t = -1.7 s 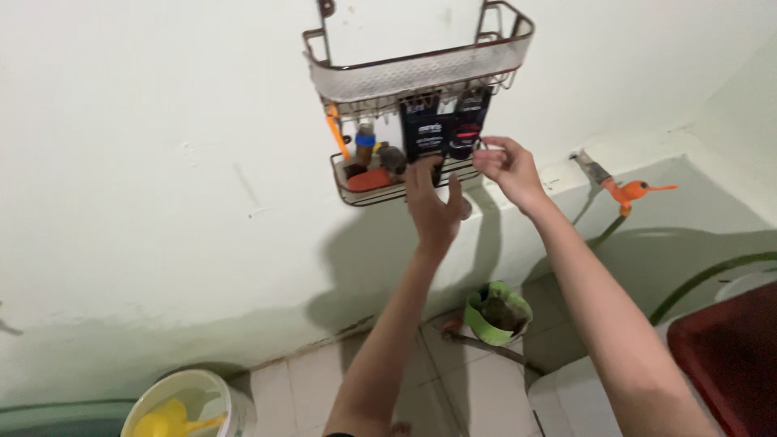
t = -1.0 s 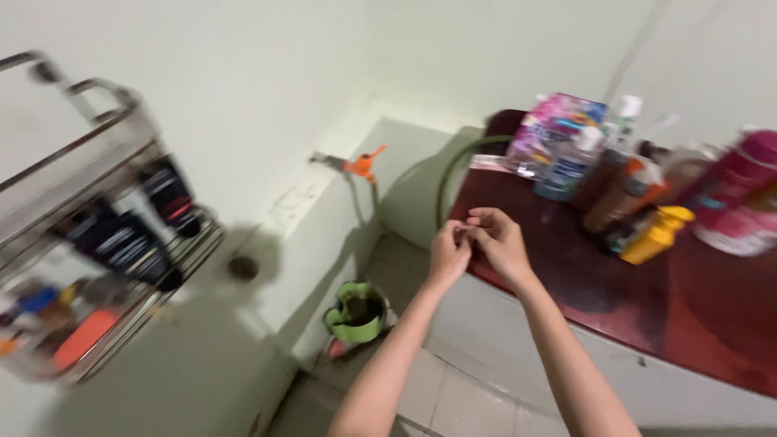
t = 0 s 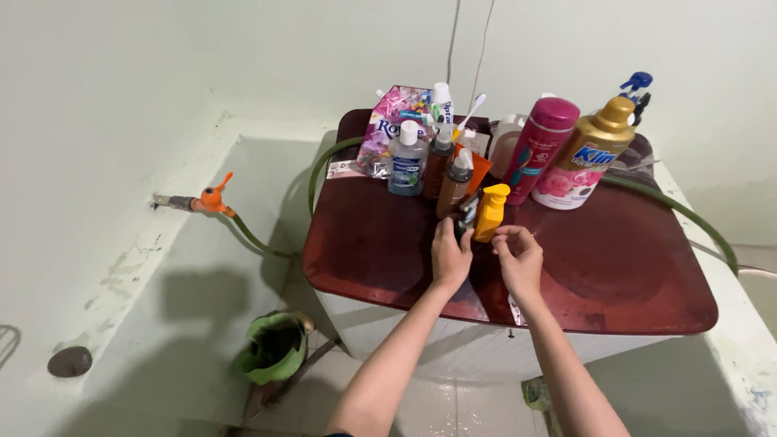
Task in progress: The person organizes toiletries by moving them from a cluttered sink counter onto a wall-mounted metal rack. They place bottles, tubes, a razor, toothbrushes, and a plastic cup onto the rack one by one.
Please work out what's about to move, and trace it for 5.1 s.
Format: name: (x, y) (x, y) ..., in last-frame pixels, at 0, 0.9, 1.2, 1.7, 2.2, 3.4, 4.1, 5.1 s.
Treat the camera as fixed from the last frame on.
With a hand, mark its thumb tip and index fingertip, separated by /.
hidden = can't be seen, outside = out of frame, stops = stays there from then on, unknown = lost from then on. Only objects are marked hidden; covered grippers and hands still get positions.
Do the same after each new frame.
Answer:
small black and green face wash tube: (466, 215) (388, 210) (335, 211) (127, 264) outside outside stops
left hand: (469, 229)/(454, 218) (383, 231)/(375, 214) (332, 240)/(321, 220) (123, 302)/(97, 284) outside outside (260, 235)/(253, 218) (444, 250)/(444, 238)
right hand: (497, 237)/(497, 233) (391, 240)/(394, 221) (339, 242)/(340, 220) (126, 289)/(115, 252) outside outside (296, 195)/(291, 187) (461, 228)/(493, 214)

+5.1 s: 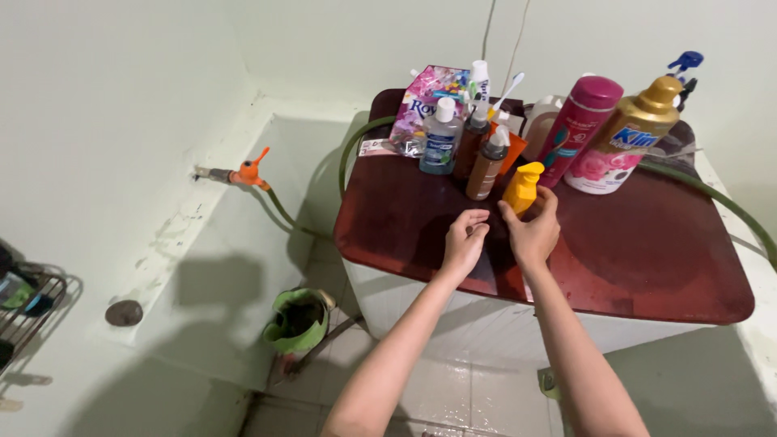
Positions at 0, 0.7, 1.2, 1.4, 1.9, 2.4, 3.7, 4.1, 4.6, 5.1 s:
yellow pump bottle: (521, 191) (489, 212) (373, 210) (302, 217) (158, 239) (62, 209) (13, 229) outside (10, 250) (20, 256)
left hand: (485, 225)/(485, 213) (479, 235)/(477, 222) (369, 238)/(368, 222) (296, 246)/(299, 233) (147, 279)/(144, 263) outside outside outside outside outside
right hand: (505, 203)/(539, 190) (505, 217)/(499, 199) (386, 213)/(378, 199) (314, 220)/(305, 205) (169, 237)/(162, 223) (56, 216)/(72, 194) outside/(23, 219) outside/(11, 229) outside/(5, 241) (24, 274)/(24, 236)

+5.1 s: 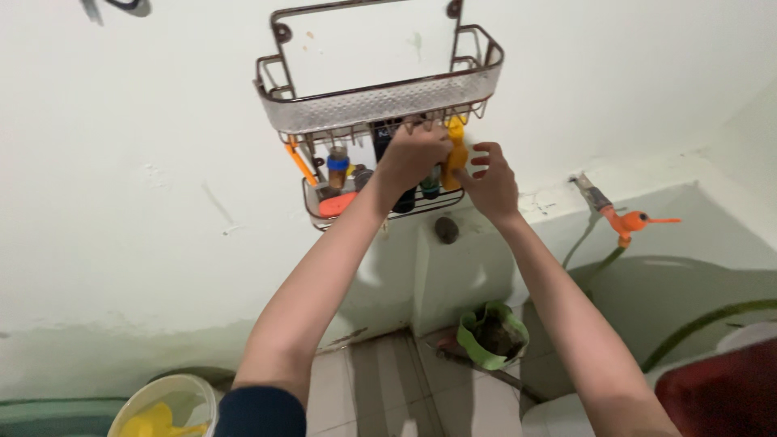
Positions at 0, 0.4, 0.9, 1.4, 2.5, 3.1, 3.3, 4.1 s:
light brown pump bottle: outside outside outside outside outside outside outside (685, 238)
left hand: (432, 147)/(435, 146) (450, 165)/(462, 146) (592, 277)/(600, 259) outside outside outside outside (646, 275)/(649, 243)
right hand: (455, 173)/(477, 150) (482, 185)/(506, 164) (626, 260)/(640, 251) outside outside outside outside (670, 264)/(699, 233)

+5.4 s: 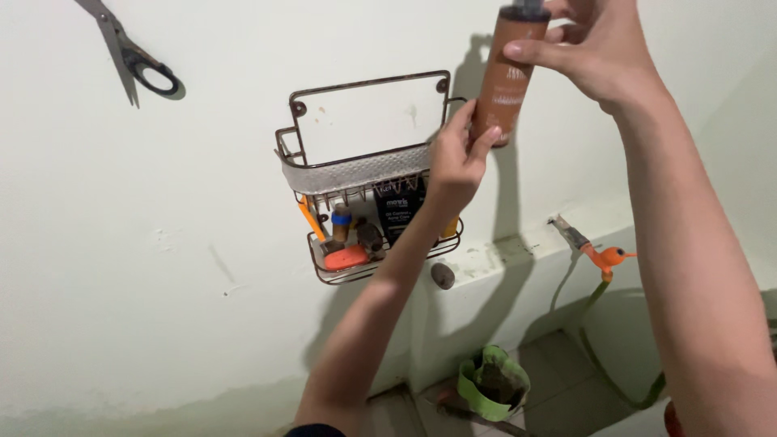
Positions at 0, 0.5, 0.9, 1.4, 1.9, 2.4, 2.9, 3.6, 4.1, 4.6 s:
light brown pump bottle: (506, 75) (466, 87) (466, 103) (466, 95) (494, 94) stops
left hand: (494, 129)/(481, 100) (466, 109)/(450, 102) (463, 120)/(448, 107) (477, 121)/(457, 103) (586, 245)/(582, 230) (747, 420)/(747, 412) outside outside outside outside
right hand: (515, 47)/(533, 11) (470, 72)/(478, 34) (465, 103)/(474, 69) (484, 106)/(506, 73) (625, 234)/(628, 220) outside outside outside outside outside

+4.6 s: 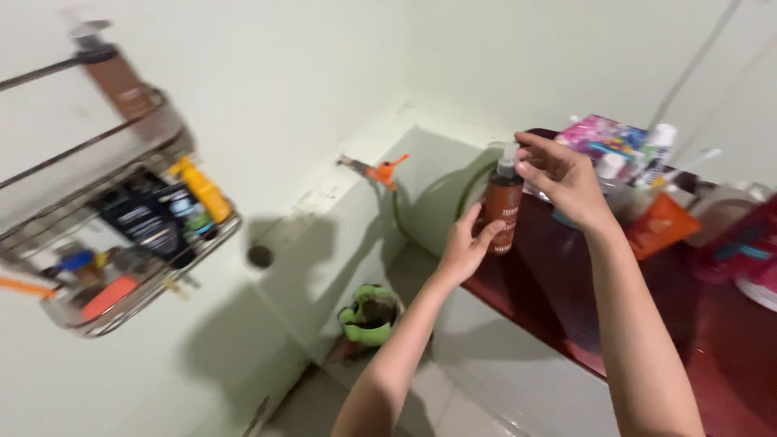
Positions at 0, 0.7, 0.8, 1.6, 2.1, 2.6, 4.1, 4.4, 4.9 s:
dark reddish-brown pump bottle: (501, 209) (266, 102) (231, 76) (142, 50) (157, 83) (118, 83) hidden hidden (250, 114)
clear blue mouthwash bottle: (601, 185) hidden hidden hidden hidden hidden (598, 195) (585, 203) (578, 204)
left hand: (502, 220)/(485, 197) (259, 129)/(254, 98) (233, 104)/(220, 72) (151, 70)/(141, 65) (163, 82)/(146, 86) (143, 82)/(114, 61) (574, 215)/(567, 192) (565, 217)/(561, 199) (561, 221)/(557, 200)
right hand: (521, 167)/(518, 140) (275, 141)/(269, 90) (238, 117)/(231, 64) (172, 90)/(153, 46) (165, 93)/(173, 70) (196, 102)/(198, 67) (592, 235)/(613, 211) (583, 229)/(596, 213) (577, 230)/(587, 214)

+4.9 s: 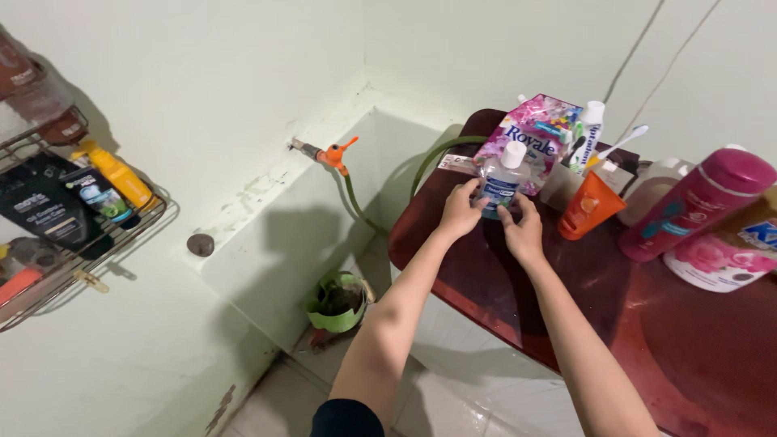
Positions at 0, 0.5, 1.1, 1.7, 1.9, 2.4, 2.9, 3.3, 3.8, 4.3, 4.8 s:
bunch of toothbrushes and toothpaste: (586, 137) (586, 137) (586, 137) (588, 130) (589, 127) (590, 136) (651, 88) (722, 139) (615, 276) (608, 294) (601, 290)
left hand: (486, 200)/(483, 180) (492, 208)/(487, 188) (507, 219)/(500, 206) (563, 196)/(543, 165) (562, 190)/(546, 156) (570, 190)/(549, 163) (570, 185)/(545, 162) (565, 202)/(545, 188) (621, 308)/(589, 255) (594, 298)/(581, 250) (577, 272)/(569, 241)
right hand: (501, 209)/(510, 193) (507, 221)/(521, 198) (554, 225)/(557, 210) (573, 154)/(614, 133) (563, 151)/(591, 112) (580, 136)/(584, 126) (662, 69)/(666, 61) (724, 99)/(719, 99) (617, 237)/(623, 250) (588, 243)/(605, 256) (597, 283)/(646, 274)

